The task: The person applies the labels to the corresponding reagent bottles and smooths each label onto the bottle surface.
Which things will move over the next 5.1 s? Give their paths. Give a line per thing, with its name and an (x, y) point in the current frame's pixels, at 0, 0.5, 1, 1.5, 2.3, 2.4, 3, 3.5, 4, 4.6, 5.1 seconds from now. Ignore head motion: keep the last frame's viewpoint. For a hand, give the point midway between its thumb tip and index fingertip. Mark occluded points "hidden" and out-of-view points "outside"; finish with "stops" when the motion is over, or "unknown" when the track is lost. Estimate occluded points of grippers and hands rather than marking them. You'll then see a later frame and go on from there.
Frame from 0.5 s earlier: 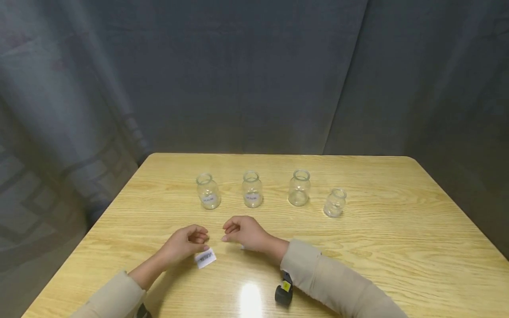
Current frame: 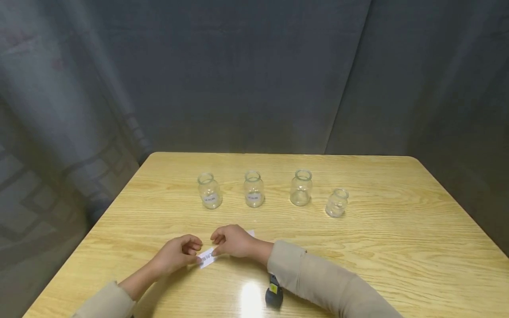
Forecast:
white printed label: (208, 257) (207, 257) (207, 258) (209, 253) (221, 236) (224, 231) (240, 217) (249, 218) (257, 216) (261, 224) (263, 225)
left hand: (203, 256) (204, 260) (205, 261) (207, 254) (217, 235) (220, 230) (235, 223) (245, 215) (252, 218) (254, 221) (256, 224)
right hand: (212, 250) (212, 258) (214, 261) (217, 252) (227, 235) (230, 232) (245, 221) (253, 217) (261, 212) (263, 219) (263, 220)

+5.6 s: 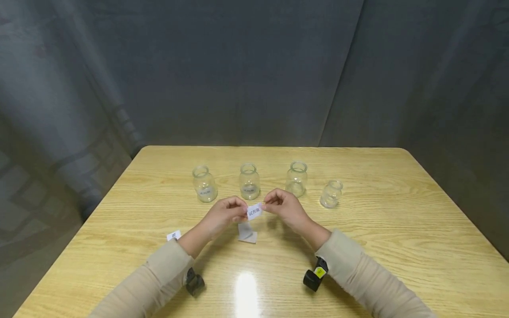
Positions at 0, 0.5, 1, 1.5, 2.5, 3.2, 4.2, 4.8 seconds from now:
white printed label: (254, 211) (255, 214) (258, 216) (259, 222) (277, 215) (281, 217) (293, 200) (295, 194)
blank label backing paper: hidden hidden (254, 216) (253, 220) (261, 227) (268, 239) stops
left hand: (249, 212) (256, 214) (252, 215) (253, 219) (263, 225) (275, 220) (291, 200) (294, 193)
right hand: (265, 206) (257, 216) (261, 217) (263, 224) (282, 212) (285, 213) (303, 199) (306, 193)

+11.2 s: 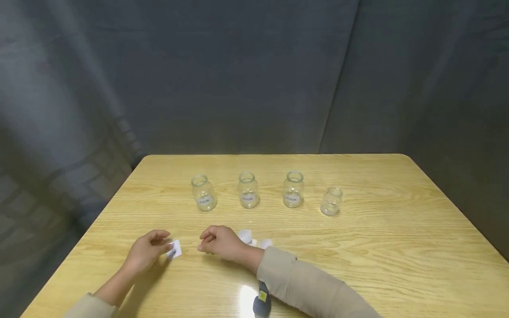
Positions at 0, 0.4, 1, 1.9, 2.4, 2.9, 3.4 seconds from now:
white printed label: (173, 249) (173, 250) (175, 251) (187, 241) (205, 231) (223, 219) (239, 212)
left hand: (170, 243) (170, 248) (174, 254) (183, 237) (202, 225) (220, 221) (236, 210)
right hand: (199, 247) (189, 250) (185, 249) (192, 238) (210, 228) (229, 216) (242, 209)

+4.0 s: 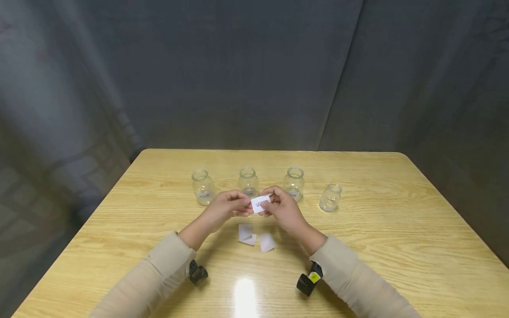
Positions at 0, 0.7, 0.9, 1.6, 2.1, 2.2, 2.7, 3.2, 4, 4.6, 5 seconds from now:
white printed label: (261, 203) (265, 210) (268, 211) (269, 206) (272, 212) (273, 212) (277, 216) (280, 221) (297, 217) (299, 221) (308, 216)
blank label backing paper: hidden hidden hidden hidden hidden hidden (273, 216) (272, 221) (282, 234) (283, 239) (283, 239)
left hand: (252, 204) (259, 209) (261, 211) (263, 210) (274, 214) (275, 214) (273, 216) (270, 220) (283, 232) (298, 218) (306, 215)
right hand: (263, 201) (268, 207) (271, 209) (284, 205) (276, 214) (276, 214) (280, 215) (285, 223) (303, 216) (305, 217) (316, 217)

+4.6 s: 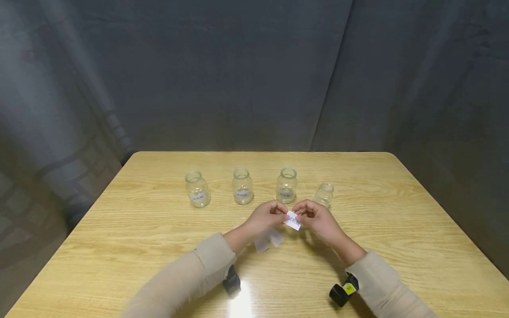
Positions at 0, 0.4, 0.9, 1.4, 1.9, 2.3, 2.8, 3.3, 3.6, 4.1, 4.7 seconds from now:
white printed label: (293, 220) (301, 215) (317, 212) (324, 208) (324, 207) (323, 206) stops
left hand: (292, 218) (300, 214) (315, 211) (324, 208) (323, 207) (322, 205) (320, 203) (323, 199) (321, 201) stops
right hand: (299, 217) (310, 216) (325, 211) (337, 208) (337, 206) (335, 205) (335, 199) (332, 200) stops

